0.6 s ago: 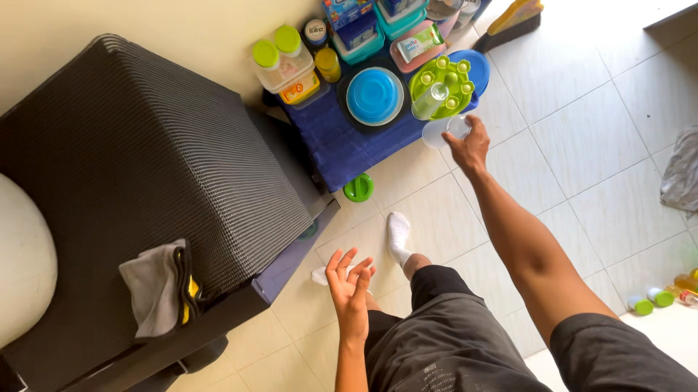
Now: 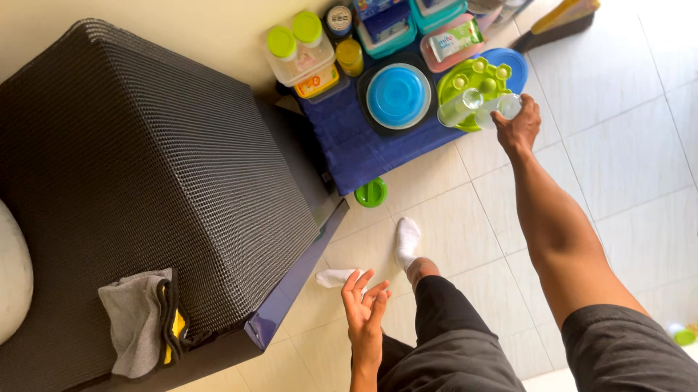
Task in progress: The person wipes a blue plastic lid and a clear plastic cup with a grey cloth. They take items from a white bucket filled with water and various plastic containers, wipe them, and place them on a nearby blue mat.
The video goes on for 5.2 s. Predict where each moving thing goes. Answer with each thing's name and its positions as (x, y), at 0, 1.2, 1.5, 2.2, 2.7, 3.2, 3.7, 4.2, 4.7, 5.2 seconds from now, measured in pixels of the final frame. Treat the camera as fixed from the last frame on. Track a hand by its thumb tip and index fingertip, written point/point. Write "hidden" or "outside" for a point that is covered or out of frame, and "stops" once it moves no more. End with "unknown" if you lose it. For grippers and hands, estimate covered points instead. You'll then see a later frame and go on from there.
clear plastic cup: (497, 111) (468, 201) stops
grey cloth with yellow underside: (142, 322) (142, 322) (142, 322) (142, 322) (142, 322) (142, 322) (138, 359) (138, 351) (134, 359) (153, 354)
left hand: (382, 293)/(360, 270) (361, 311)/(353, 290) (341, 354)/(339, 328) outside outside outside outside outside outside outside
right hand: (493, 113)/(523, 94) (427, 189)/(440, 164) (396, 255)/(395, 234) (306, 331)/(300, 305) outside/(159, 377) (165, 327)/(160, 289) (160, 341)/(140, 327) (156, 335)/(147, 321) (150, 340)/(140, 330) (169, 342)/(158, 320)

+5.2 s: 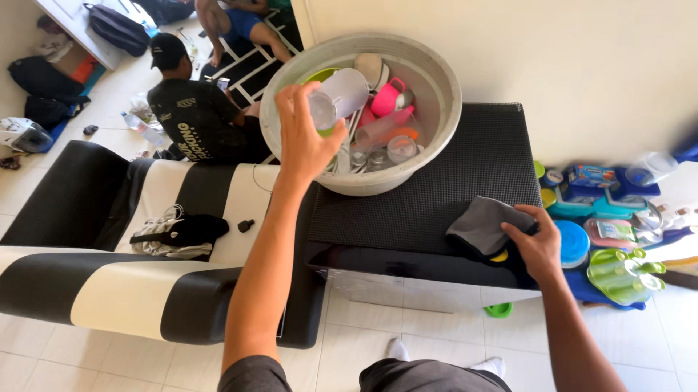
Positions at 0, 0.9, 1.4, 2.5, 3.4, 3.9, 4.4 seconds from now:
clear plastic cup: (338, 97) (369, 227) (396, 233) (490, 294) (429, 281) (401, 281) (405, 274)
grey cloth with yellow underside: (486, 228) (467, 266) (522, 266) (520, 345) (457, 332) (418, 327) (408, 330)
left hand: (340, 121)/(316, 81) (330, 227)/(329, 198) (360, 231)/(370, 203) (501, 286)/(474, 244) (403, 257)/(400, 231) (366, 256)/(374, 230) (382, 239)/(375, 224)
right hand: (504, 225)/(517, 208) (505, 275)/(495, 256) (566, 288)/(548, 260) (530, 369)/(515, 314) (465, 345)/(444, 305) (397, 339)/(396, 295) (407, 321)/(389, 272)

